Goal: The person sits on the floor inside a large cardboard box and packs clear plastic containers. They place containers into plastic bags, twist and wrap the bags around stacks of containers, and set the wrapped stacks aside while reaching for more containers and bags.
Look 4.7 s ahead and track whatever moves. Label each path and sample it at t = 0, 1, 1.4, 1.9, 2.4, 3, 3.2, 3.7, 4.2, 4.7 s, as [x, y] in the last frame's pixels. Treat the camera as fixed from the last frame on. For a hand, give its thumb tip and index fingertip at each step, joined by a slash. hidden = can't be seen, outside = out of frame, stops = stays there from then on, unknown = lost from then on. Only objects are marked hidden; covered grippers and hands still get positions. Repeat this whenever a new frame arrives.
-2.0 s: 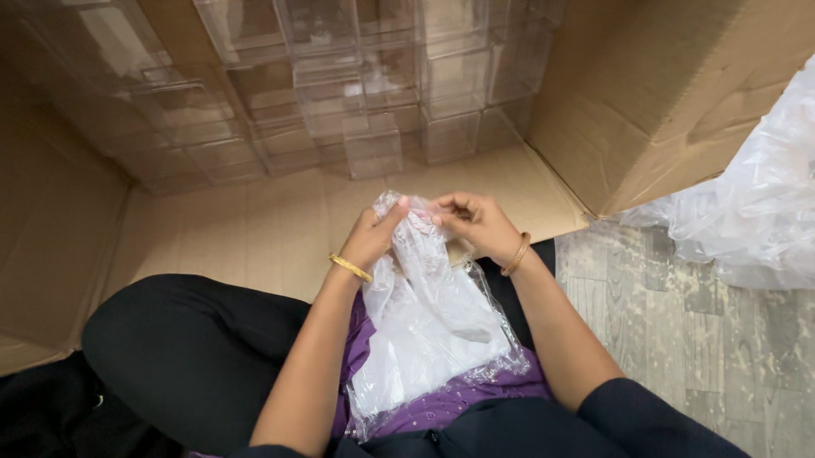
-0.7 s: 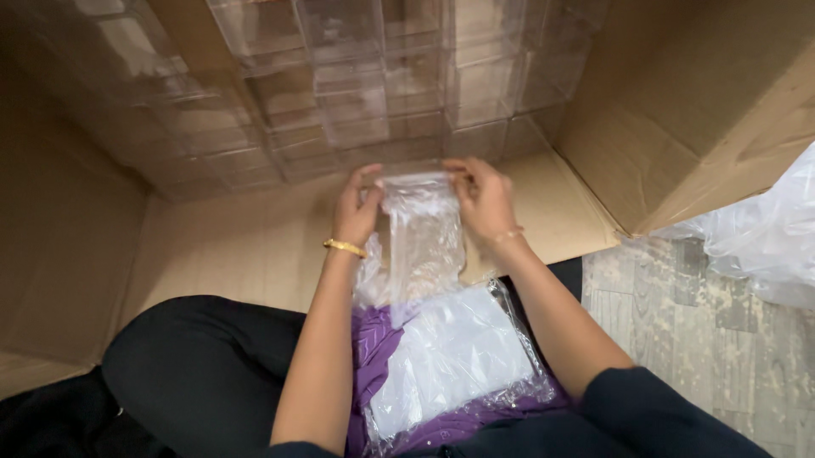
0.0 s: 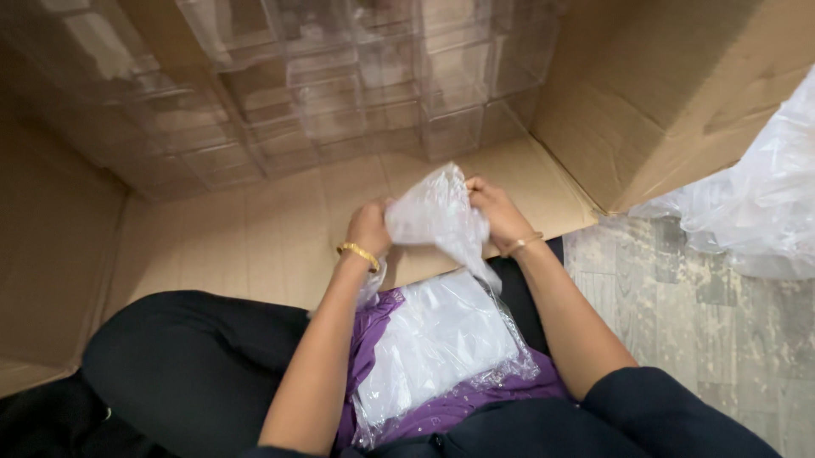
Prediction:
thin clear plastic bag: [371, 282] [270, 235] [305, 267] [304, 251] [279, 236] [211, 243] [228, 245] [264, 231] [269, 238] [274, 234]
clear plastic lid: hidden hidden [367, 218] [402, 223] stops
left hand: [408, 212]/[401, 203] [269, 160]/[247, 129] [358, 205]/[352, 199] [285, 178]/[279, 160] [255, 144]/[237, 109] [173, 159]/[103, 134] [202, 155]/[137, 117] [249, 162]/[252, 107] [270, 167]/[266, 125] [275, 176]/[275, 141]
right hand: [463, 195]/[456, 194] [794, 157]/outside [483, 216]/[537, 157] [389, 274]/[392, 218] [391, 267]/[394, 215] [396, 251]/[397, 203] stops

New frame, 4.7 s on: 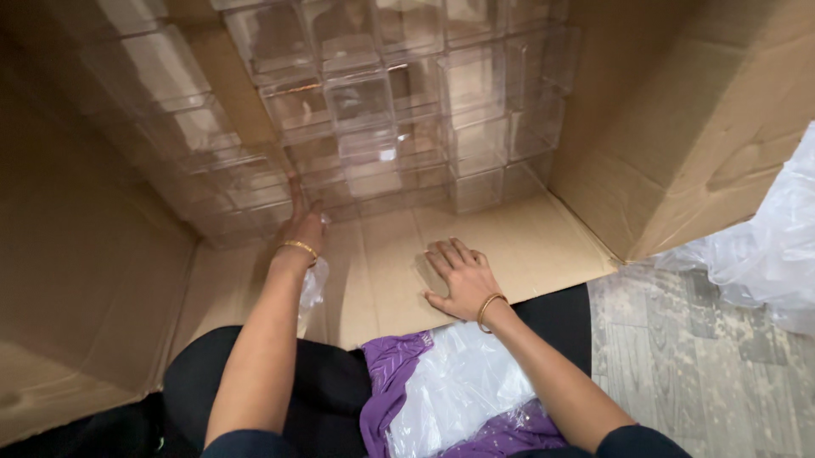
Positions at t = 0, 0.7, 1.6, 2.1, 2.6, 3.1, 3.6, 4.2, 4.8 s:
thin clear plastic bag: [313, 282] [180, 355] [247, 343] [224, 405] outside outside outside [286, 331] [313, 343]
clear plastic container: hidden hidden hidden hidden hidden hidden [165, 417] [397, 257] [437, 271]
clear plastic lid: [433, 267] [433, 267] [433, 267] [433, 267] [433, 267] [433, 267] [433, 267] [480, 249] [443, 255]
large cardboard box: [382, 254] [382, 254] [385, 241] [365, 256] stops
left hand: [319, 230]/[320, 200] [205, 327]/[206, 318] [172, 292]/[167, 275] [206, 413]/[188, 377] [186, 377]/[180, 357] [242, 360]/[233, 358] [129, 440]/[138, 439] [387, 269]/[386, 269] [434, 298]/[423, 243]
right hand: [428, 295]/[430, 252] [440, 282]/[441, 242] [471, 258]/[469, 221] [466, 258]/[465, 221] [459, 261]/[460, 226] [447, 268]/[451, 230] [437, 277]/[436, 238] [477, 262]/[488, 205] [446, 288]/[451, 220]

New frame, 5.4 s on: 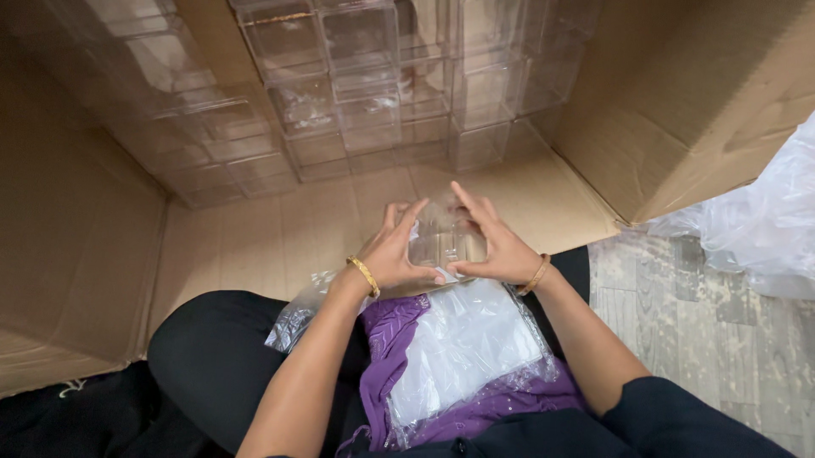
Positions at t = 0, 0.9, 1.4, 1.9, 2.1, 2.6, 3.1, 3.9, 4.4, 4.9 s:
thin clear plastic bag: [299, 314] [298, 318] [296, 320] [296, 323] [385, 276] [401, 274] [415, 259] [492, 215] [484, 227] [486, 301]
clear plastic container: [439, 239] [442, 244] [440, 248] [443, 244] [485, 183] [478, 163] [478, 163] [478, 163] [469, 212] [501, 263]
clear plastic lid: [446, 229] [443, 236] [442, 239] [445, 236] [486, 171] [476, 148] [476, 148] [470, 179] [468, 194] hidden
left hand: [442, 285]/[424, 198] [445, 288]/[428, 203] [443, 289]/[427, 209] [449, 280]/[430, 191] [416, 189]/[396, 152] [404, 191]/[418, 186] [402, 193]/[411, 189] [441, 165]/[433, 164] [433, 216]/[433, 210] [487, 192]/[488, 189]
right hand: [450, 271]/[455, 184] [449, 284]/[445, 201] [444, 290]/[441, 205] [442, 275]/[451, 194] [459, 211]/[518, 151] [424, 226]/[423, 205] [440, 218]/[435, 212] [522, 152]/[513, 148] [495, 209]/[496, 208] [516, 229]/[488, 232]

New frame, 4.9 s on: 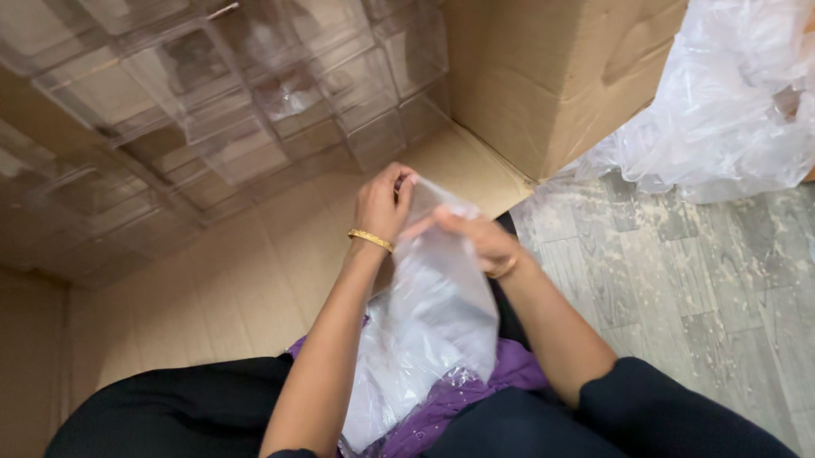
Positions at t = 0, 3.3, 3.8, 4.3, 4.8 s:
thin clear plastic bag: [441, 286] [668, 134] stops
clear plastic container: [439, 248] [668, 138] stops
bag-wrapped clear container: hidden outside [812, 264] [781, 229] [764, 208]
right hand: [442, 211]/[419, 220] outside [814, 308]/outside [701, 246]/[762, 249] [773, 241]/[797, 253]

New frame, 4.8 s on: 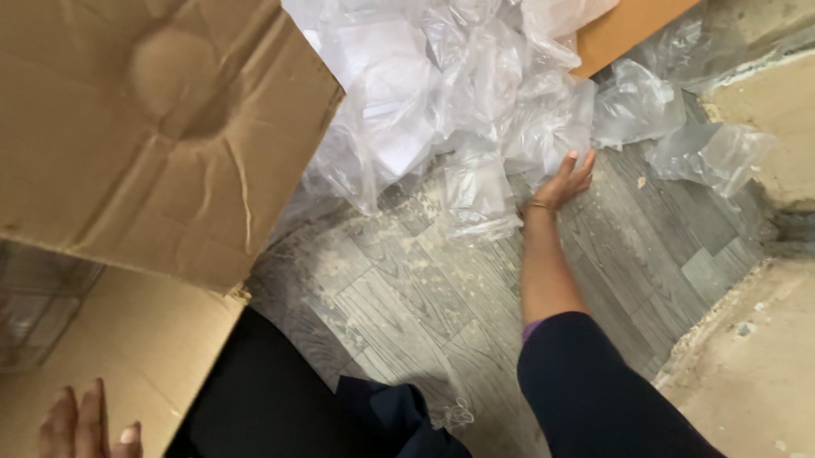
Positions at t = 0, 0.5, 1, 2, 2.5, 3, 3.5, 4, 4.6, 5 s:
pack of white plastic bags: hidden hidden outside outside outside outside outside outside [181, 426] [160, 436]
bag-wrapped clear container: [550, 127] [449, 35] [437, 19] [437, 19] [437, 19] [437, 19] hidden hidden hidden hidden
left hand: [133, 421]/[109, 401] [168, 425]/[127, 391] [175, 422]/[129, 385] [213, 378]/[167, 348] [212, 345]/[176, 320] [175, 371]/[181, 342] outside/[178, 414] outside [141, 375]/[115, 362] [128, 383]/[106, 369]
right hand: [575, 147]/[600, 145] [460, 36]/[485, 33] [315, 269]/[376, 215] [331, 207]/[358, 159] [363, 157]/[366, 123] [253, 384]/[234, 347] [228, 430]/[233, 424] [125, 353]/[108, 317] [138, 357]/[125, 340] [134, 352]/[122, 337]

